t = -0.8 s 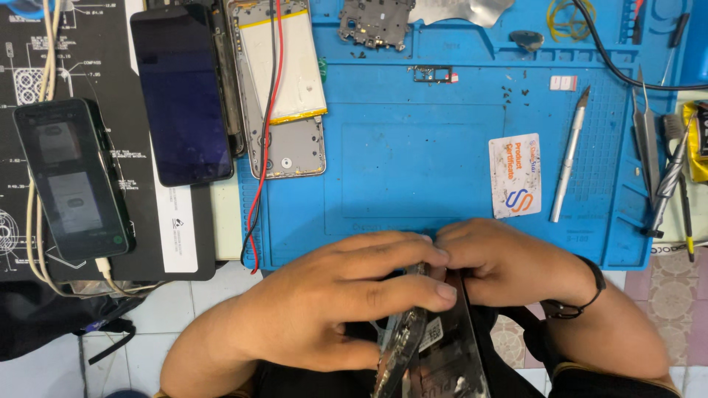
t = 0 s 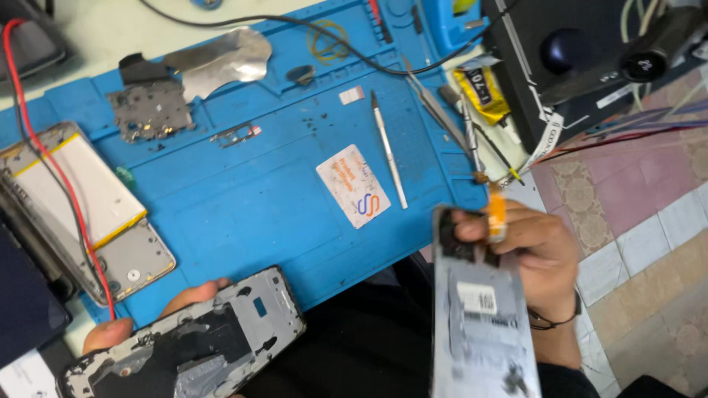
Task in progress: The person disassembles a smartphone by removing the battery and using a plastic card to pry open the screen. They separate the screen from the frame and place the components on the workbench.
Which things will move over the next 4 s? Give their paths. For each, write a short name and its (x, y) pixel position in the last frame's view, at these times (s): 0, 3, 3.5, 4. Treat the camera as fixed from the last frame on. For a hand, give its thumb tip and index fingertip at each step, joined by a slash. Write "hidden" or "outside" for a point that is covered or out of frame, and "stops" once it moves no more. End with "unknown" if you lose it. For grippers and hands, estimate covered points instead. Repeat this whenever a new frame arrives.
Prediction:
smartphone frame with worn silver and black plate: (194, 348) (248, 273) (242, 278) (242, 278)
left hand: (103, 373)/(187, 291) (280, 303)/(210, 257) (53, 373)/outside (52, 374)/outside

